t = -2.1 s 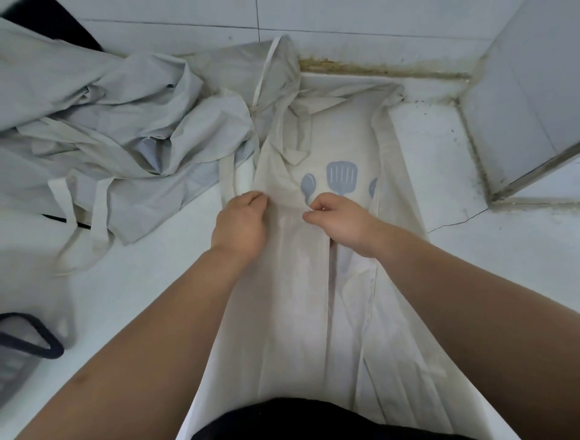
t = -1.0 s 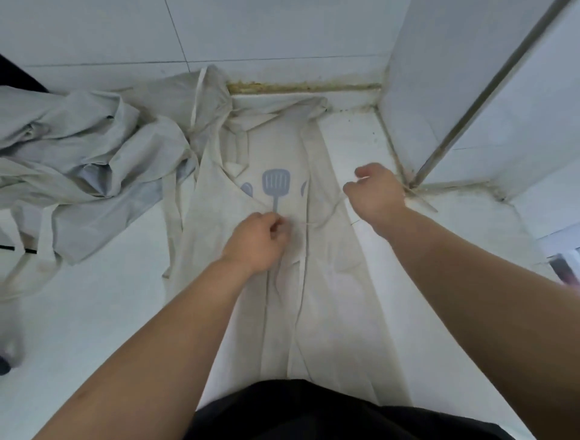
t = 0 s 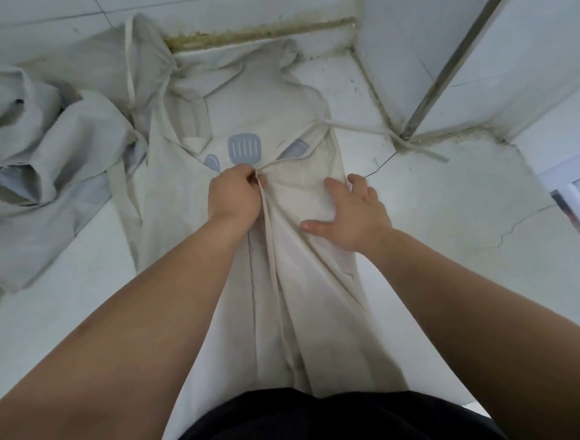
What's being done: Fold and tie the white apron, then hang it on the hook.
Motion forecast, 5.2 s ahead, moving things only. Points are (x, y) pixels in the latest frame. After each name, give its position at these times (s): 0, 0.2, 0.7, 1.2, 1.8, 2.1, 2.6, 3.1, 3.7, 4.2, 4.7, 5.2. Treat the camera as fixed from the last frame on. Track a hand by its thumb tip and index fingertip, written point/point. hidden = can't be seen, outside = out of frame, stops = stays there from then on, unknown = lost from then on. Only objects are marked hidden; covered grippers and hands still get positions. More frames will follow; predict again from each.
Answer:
white apron with utensil print: (267, 231) (266, 243) (265, 281) (271, 322) (263, 341) (264, 354) (264, 374) (256, 374) (260, 371) (251, 347) (239, 344) (234, 335)
left hand: (249, 174)/(251, 180) (279, 200)/(252, 191) (277, 307)/(257, 295) (332, 406)/(317, 427) (281, 405)/(286, 396) (313, 436)/(303, 404) outside/(268, 400) outside outside outside/(213, 430) (242, 433)/outside (232, 436)/(238, 430)
right hand: (301, 222)/(326, 175) (303, 220)/(331, 176) (361, 297)/(373, 258) (392, 375)/(398, 339) (373, 385)/(378, 399) (353, 418)/(369, 436) (352, 425)/(348, 433) (329, 409)/(319, 409) (346, 407)/(342, 404) (299, 436)/(307, 383) (256, 437)/outside outside

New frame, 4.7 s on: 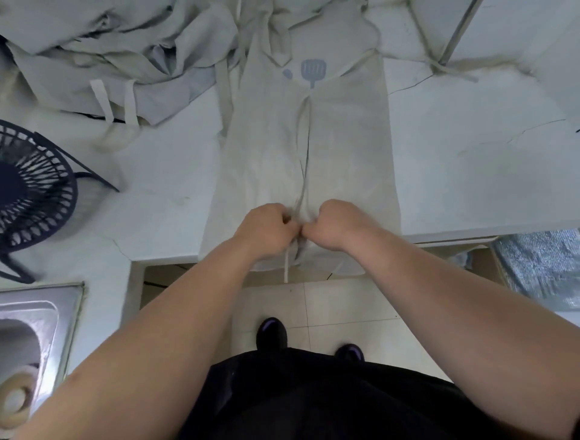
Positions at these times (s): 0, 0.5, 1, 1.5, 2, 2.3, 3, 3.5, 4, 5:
white apron with utensil print: (306, 145) (302, 144) (299, 144) (324, 127) (340, 111) (335, 104) (327, 96) (327, 98) (329, 99) (340, 116)
left hand: (295, 220)/(285, 231) (288, 218)/(291, 221) (265, 212)/(264, 186) (302, 192)/(299, 164) (295, 149)/(287, 153) (217, 95)/(206, 93) (305, 77)/(304, 66) (269, 60)/(271, 60) (288, 94)/(275, 76) (306, 196)/(293, 176)
right hand: (303, 227)/(321, 231) (299, 231)/(309, 242) (292, 224)/(306, 192) (332, 197)/(339, 161) (342, 154)/(349, 152) (341, 121)/(341, 120) (341, 46)/(333, 31) (352, 48)/(352, 53) (373, 78)/(383, 57) (399, 166)/(404, 147)

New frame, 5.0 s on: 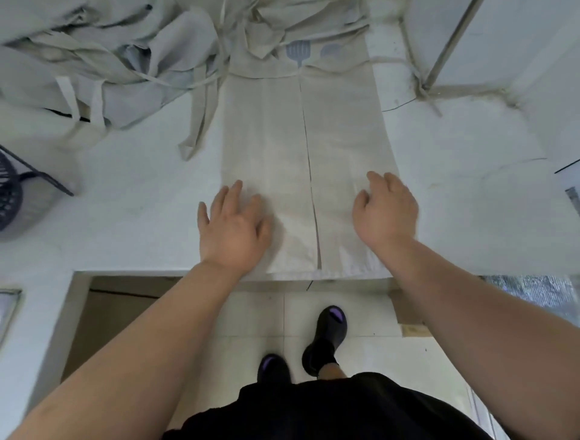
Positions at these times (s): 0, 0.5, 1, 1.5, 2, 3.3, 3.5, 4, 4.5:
white apron with utensil print: (306, 136) (309, 146) (313, 143) (309, 144) (311, 143) (309, 123) stops
left hand: (264, 217)/(255, 193) (301, 256)/(296, 224) (337, 271)/(346, 237) (217, 237)/(202, 223) (218, 246)/(233, 237) (217, 210)/(215, 231) (215, 203)/(213, 218) (232, 209)/(203, 186) (299, 231)/(301, 202)
right hand: (364, 193)/(374, 173) (412, 246)/(413, 221) (414, 268)/(410, 262) (413, 240)/(432, 222) (408, 235)/(398, 231) (388, 197)/(395, 213) (388, 200)/(400, 218) (399, 195)/(415, 201) (372, 223)/(384, 198)

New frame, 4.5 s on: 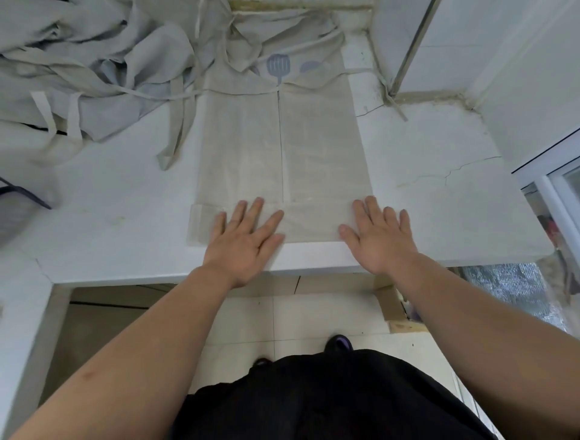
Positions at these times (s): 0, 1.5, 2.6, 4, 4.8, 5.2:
white apron with utensil print: (283, 132) (292, 124) (292, 127) (283, 105) (282, 110) (277, 110)
left hand: (276, 234)/(277, 207) (233, 202)/(231, 205) (312, 211)/(301, 180) (292, 166)/(291, 142) (254, 179)/(248, 161) (217, 147)/(217, 151)
right hand: (345, 224)/(356, 199) (361, 188)/(363, 190) (316, 204)/(318, 181) (302, 164)/(300, 144) (302, 167)/(317, 165) (332, 148)/(339, 150)

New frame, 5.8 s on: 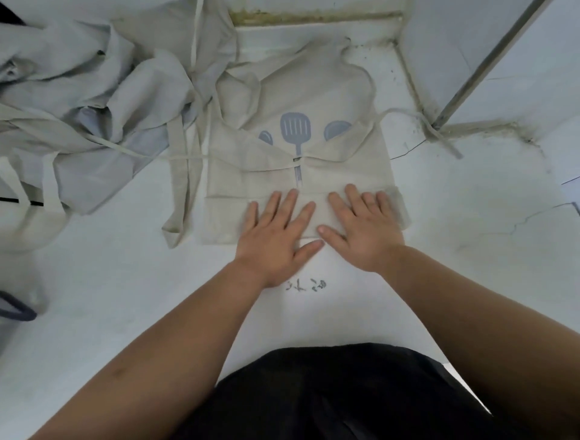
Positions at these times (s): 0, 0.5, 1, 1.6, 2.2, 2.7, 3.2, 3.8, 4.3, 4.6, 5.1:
white apron with utensil print: (297, 163) (299, 160) (311, 165) (311, 161) (313, 163) (307, 164) (308, 163) (314, 171) (330, 192) (320, 188) (310, 181)
left hand: (319, 238)/(310, 198) (296, 246)/(263, 193) (272, 223)/(270, 225) (264, 210)/(255, 198) (244, 200)/(229, 206) (235, 193)/(222, 201) (283, 197)/(287, 171) (311, 233)/(285, 184) (288, 226)/(288, 233) (280, 205)/(271, 189) (262, 160)/(223, 131)
right hand: (323, 226)/(331, 191) (328, 237)/(348, 184) (367, 216)/(371, 210) (362, 196)/(369, 173) (426, 143)/(432, 167) (355, 179)/(365, 173) (352, 186)/(332, 163) (338, 231)/(340, 175) (383, 220)/(392, 219) (392, 180)/(377, 168) (348, 137)/(341, 128)

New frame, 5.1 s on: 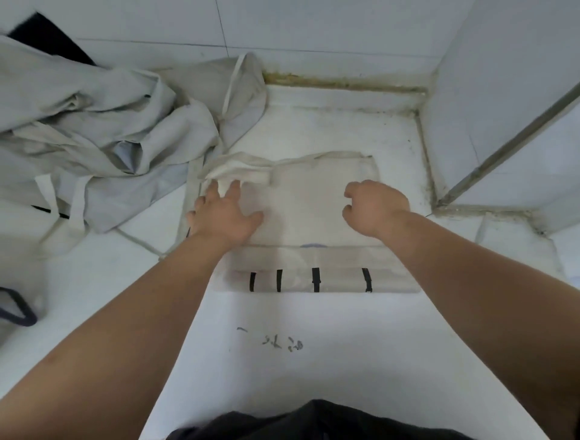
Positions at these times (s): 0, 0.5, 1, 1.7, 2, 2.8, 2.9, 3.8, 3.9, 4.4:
white apron with utensil print: (308, 236) (314, 238) (316, 232) (317, 241) (317, 243) (319, 213) (321, 214) (318, 250) (319, 250) (317, 238)
left hand: (266, 211)/(236, 177) (266, 114)/(271, 126) (271, 115)/(273, 126) (309, 256)/(309, 251) (317, 313)/(312, 254) (305, 217)/(305, 194) (311, 223)/(322, 198) (294, 266)/(298, 264) (299, 263)/(294, 263) (303, 246)/(318, 221)
right hand: (351, 201)/(347, 190) (359, 143)/(375, 149) (374, 100)/(381, 104) (336, 245)/(339, 229) (336, 286)/(333, 251) (342, 225)/(348, 206) (341, 224)/(341, 200) (337, 266)/(351, 264) (347, 262)/(359, 261) (336, 239)/(337, 216)

